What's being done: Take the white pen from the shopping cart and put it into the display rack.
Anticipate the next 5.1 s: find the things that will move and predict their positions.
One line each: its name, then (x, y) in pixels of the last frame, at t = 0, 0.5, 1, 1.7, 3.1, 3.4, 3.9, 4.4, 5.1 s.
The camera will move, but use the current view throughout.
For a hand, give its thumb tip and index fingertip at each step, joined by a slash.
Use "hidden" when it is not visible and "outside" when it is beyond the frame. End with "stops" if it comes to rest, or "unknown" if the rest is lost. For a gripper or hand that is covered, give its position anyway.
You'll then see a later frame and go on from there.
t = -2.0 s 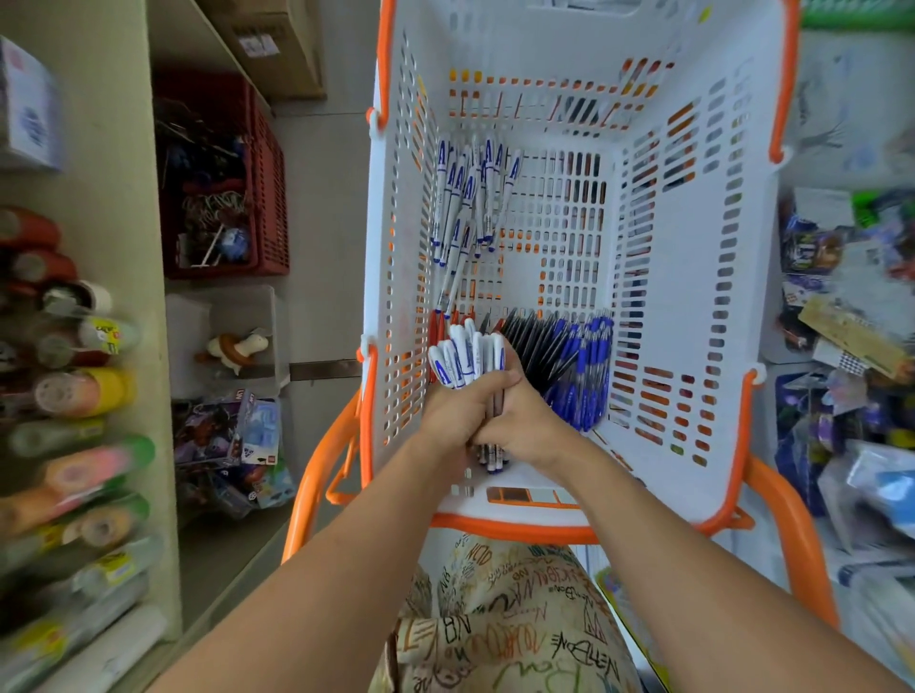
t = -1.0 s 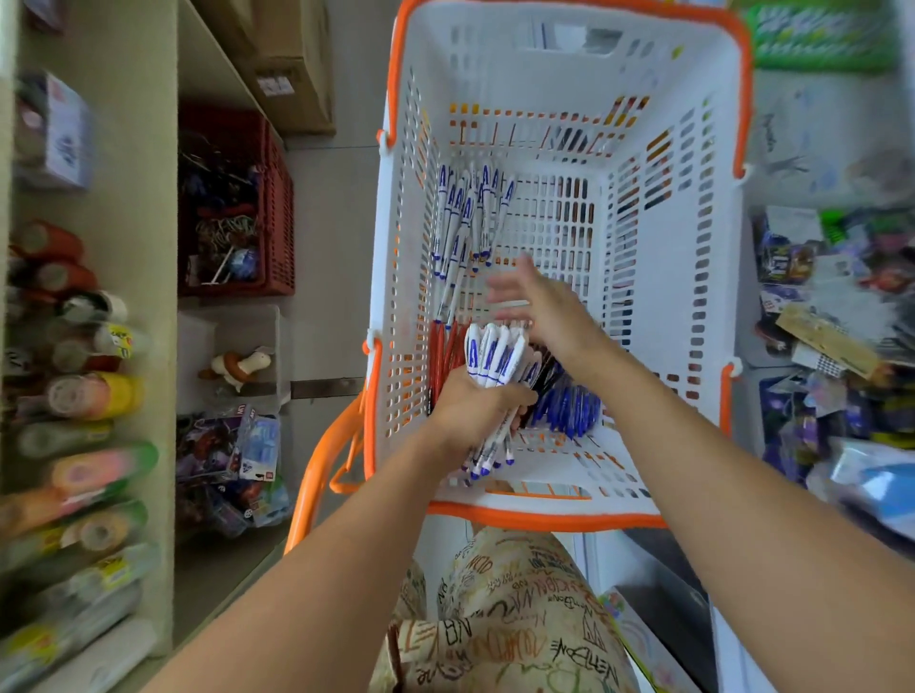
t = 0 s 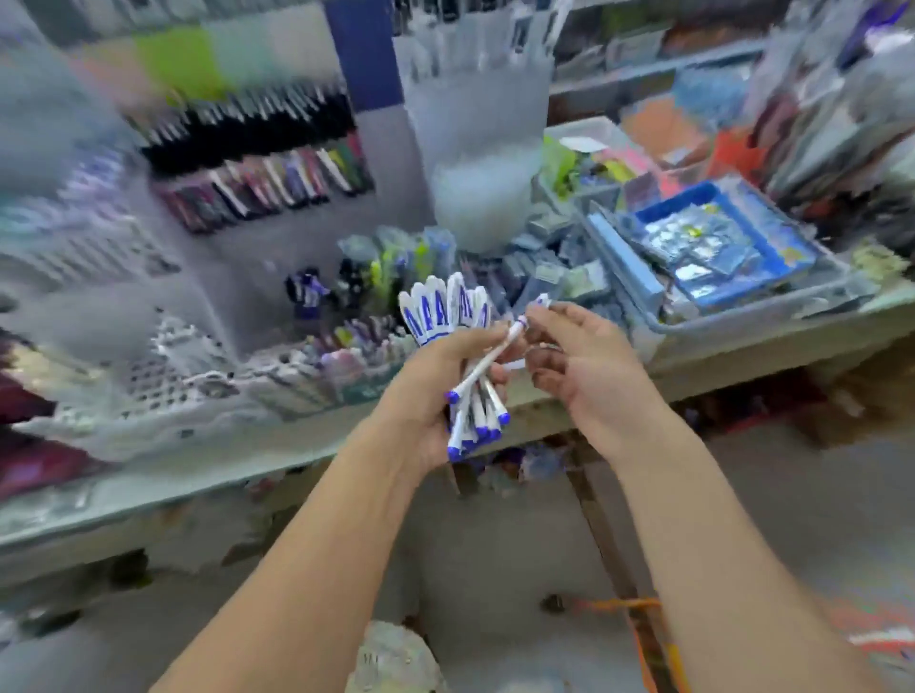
bunch of white pens: (457, 354) (260, 232) (333, 117) (339, 118) (341, 148) stops
white pen: (496, 351) (292, 219) (409, 73) (413, 93) hidden hidden hidden hidden hidden
white pen: hidden hidden hidden hidden hidden hidden (385, 131) (426, 52) (388, 90)
left hand: (505, 341)/(517, 349) (297, 212)/(306, 220) (372, 108)/(364, 111) (373, 98)/(375, 101) (371, 136)/(374, 137) (375, 142)/(375, 139) (379, 117)/(387, 123) (372, 126)/(375, 133) (377, 130)/(377, 127)
right hand: (524, 313)/(529, 323) (307, 183)/(300, 189) (409, 63)/(404, 56) (398, 97)/(419, 89) (396, 76)/(413, 56) (397, 60)/(410, 76) (381, 81)/(385, 86) (436, 35)/(436, 35) (399, 57)/(405, 78)

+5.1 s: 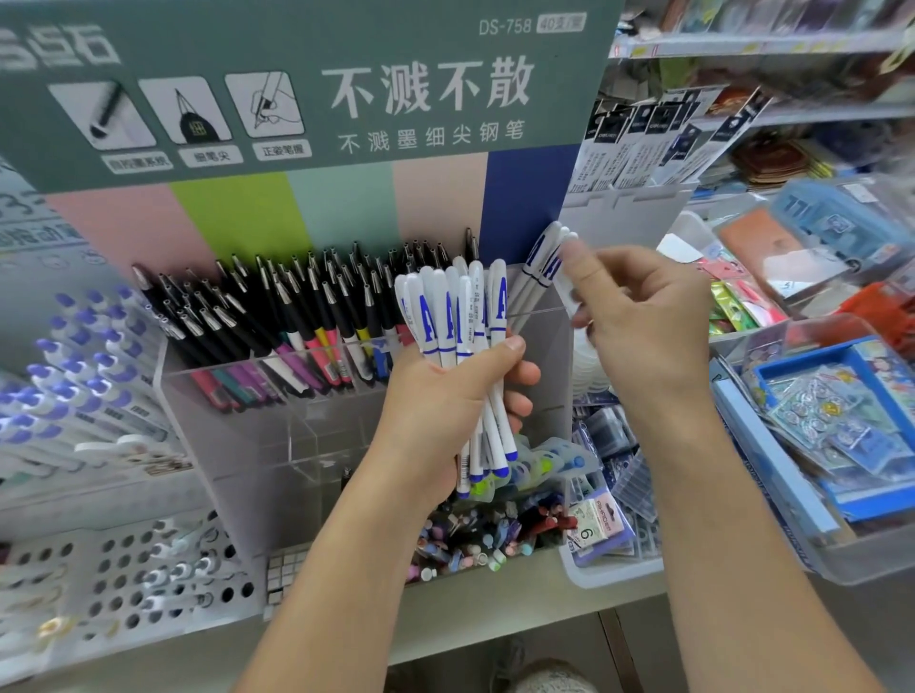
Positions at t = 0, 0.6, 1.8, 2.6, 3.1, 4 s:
bunch of white pens: (465, 364) (445, 378) (461, 393) (451, 384) (465, 382) (438, 384)
white pen: hidden hidden (519, 370) (534, 284) hidden hidden
white pen: hidden hidden hidden hidden (507, 372) (541, 288)
left hand: (518, 344)/(522, 343) (501, 352)/(501, 350) (525, 371)/(536, 357) (507, 357)/(501, 350) (532, 354)/(540, 355) (489, 336)/(481, 348)
right hand: (566, 244)/(567, 269) (672, 186)/(666, 201) (527, 299)/(516, 325) (537, 262)/(553, 232) (518, 318)/(499, 318) (547, 256)/(569, 216)

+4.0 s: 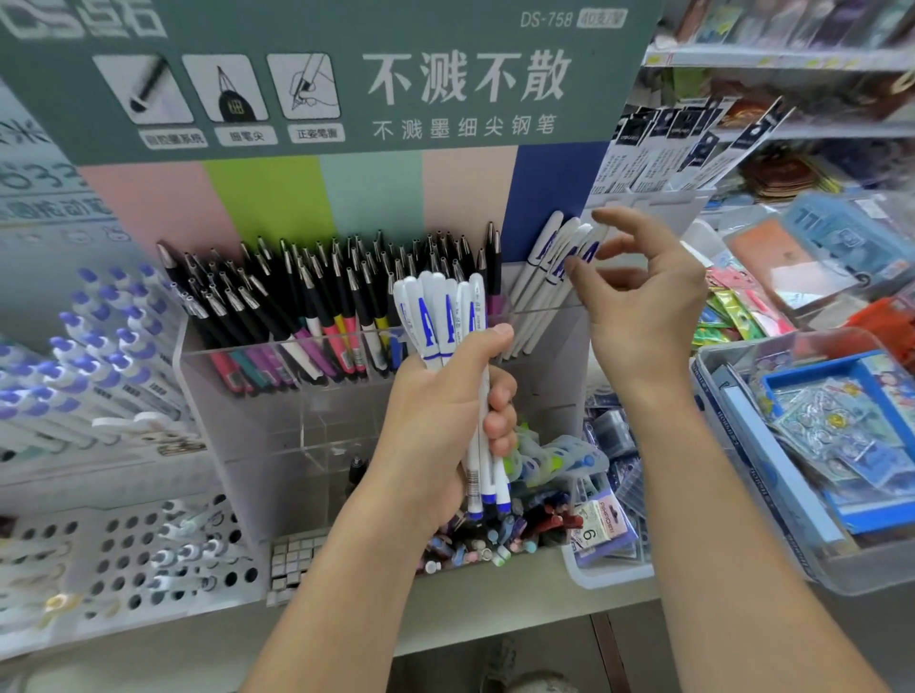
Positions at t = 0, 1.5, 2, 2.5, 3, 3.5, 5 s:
bunch of white pens: (457, 374) (463, 395) (472, 393) (482, 394) (460, 390) (463, 384) (458, 375)
white pen: hidden (607, 242) (551, 279) hidden hidden hidden hidden
white pen: hidden hidden hidden (520, 406) (569, 266) (545, 277) hidden
left hand: (511, 329)/(502, 341) (518, 359)/(508, 370) (519, 354)/(521, 352) (542, 354)/(551, 369) (517, 344)/(506, 349) (507, 333)/(507, 335) (505, 327)/(499, 339)
right hand: (568, 254)/(592, 215) (650, 201)/(654, 205) (563, 256)/(572, 206) (535, 322)/(518, 332) (591, 222)/(591, 225) (542, 268)/(558, 221) (574, 239)/(594, 217)

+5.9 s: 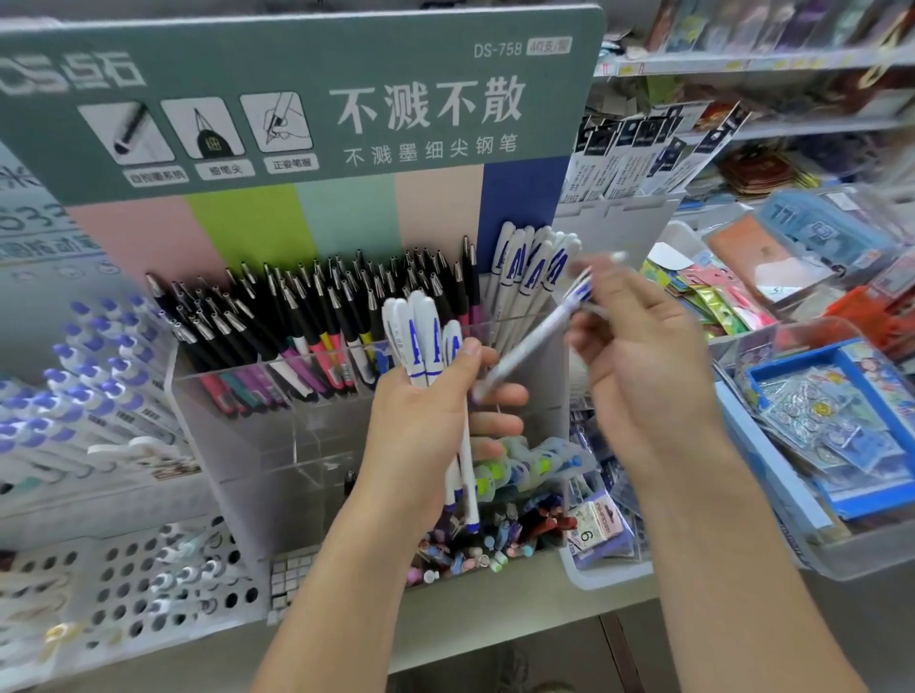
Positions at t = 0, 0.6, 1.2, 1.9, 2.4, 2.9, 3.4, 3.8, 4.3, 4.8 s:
bunch of white pens: (433, 393) (426, 398) (449, 392) (430, 394) (432, 394) (449, 388) (433, 387) (425, 392) (444, 389) (454, 394)
white pen: (546, 329) (544, 296) hidden hidden hidden hidden hidden hidden hidden hidden
white pen: hidden hidden (486, 416) (571, 269) (537, 285) hidden hidden hidden hidden hidden
white pen: hidden hidden hidden hidden hidden (474, 378) (594, 279) (530, 282) hidden hidden
white pen: hidden hidden hidden hidden hidden hidden hidden hidden (463, 388) (484, 395)
left hand: (475, 340)/(496, 361) (461, 353)/(458, 353) (509, 348)/(515, 359) (465, 352)/(491, 358) (468, 338)/(481, 349) (485, 338)/(497, 346) (469, 340)/(491, 353) (468, 338)/(471, 361) (456, 329)/(470, 356) (475, 336)/(512, 371)
right hand: (594, 267)/(568, 275) (557, 255)/(572, 226) (498, 327)/(491, 351) (636, 213)/(626, 222) (562, 228)/(560, 217) (556, 261)/(544, 277) (654, 222)/(631, 246) (546, 235)/(555, 220) (544, 266)/(588, 222) (492, 328)/(484, 342)

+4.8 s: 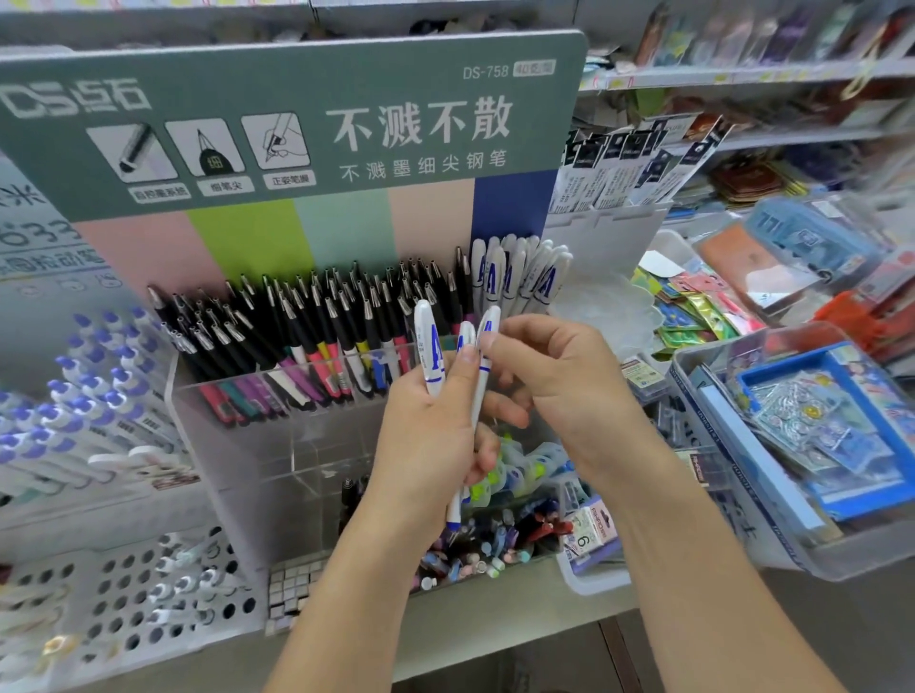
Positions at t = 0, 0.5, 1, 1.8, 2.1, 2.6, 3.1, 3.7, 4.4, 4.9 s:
bunch of white pens: (448, 400) (423, 398) (423, 404) (416, 408) (429, 409) (446, 418) (439, 407) (425, 412) hidden hidden
white pen: (476, 400) (538, 266) (496, 301) hidden hidden hidden hidden hidden hidden hidden
white pen: hidden hidden (445, 407) (600, 266) (532, 290) hidden hidden hidden hidden hidden
white pen: hidden hidden hidden hidden hidden hidden (512, 375) (522, 308) hidden hidden
white pen: hidden hidden hidden hidden hidden hidden hidden hidden (500, 398) (523, 297)
left hand: (467, 343)/(503, 377) (455, 340)/(474, 356) (445, 358)/(446, 376) (435, 348)/(464, 386) (400, 330)/(469, 381) (393, 324)/(497, 393) (460, 370)/(498, 373) (421, 371)/(437, 396) (513, 395)/(516, 412) (450, 360)/(460, 358)
right hand: (483, 336)/(476, 349) (571, 232)/(567, 236) (508, 291)/(501, 240) (643, 224)/(637, 219) (542, 247)/(557, 212) (536, 269)/(552, 244) (543, 294)/(534, 314) (534, 269)/(535, 240) (516, 371)/(497, 363) (523, 257)/(525, 231)

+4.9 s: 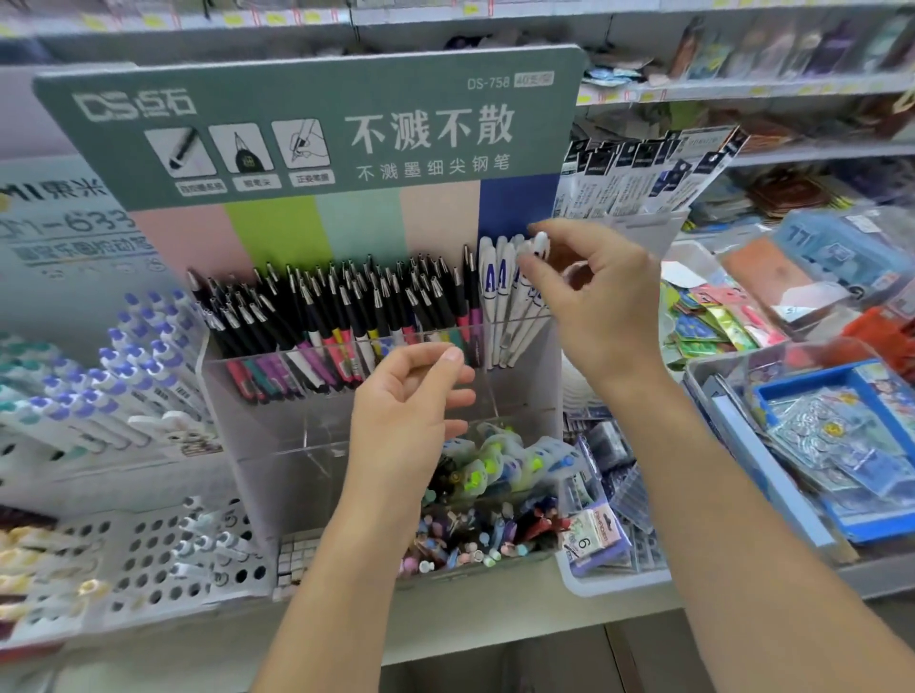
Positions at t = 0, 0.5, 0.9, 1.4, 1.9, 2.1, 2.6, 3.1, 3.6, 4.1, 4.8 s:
left hand: (451, 346)/(461, 346) (457, 365)/(466, 369) (664, 433)/(665, 444) outside outside outside outside outside outside outside outside
right hand: (525, 255)/(529, 230) (489, 303)/(512, 233) (740, 421)/(784, 377) outside outside outside outside outside outside outside outside

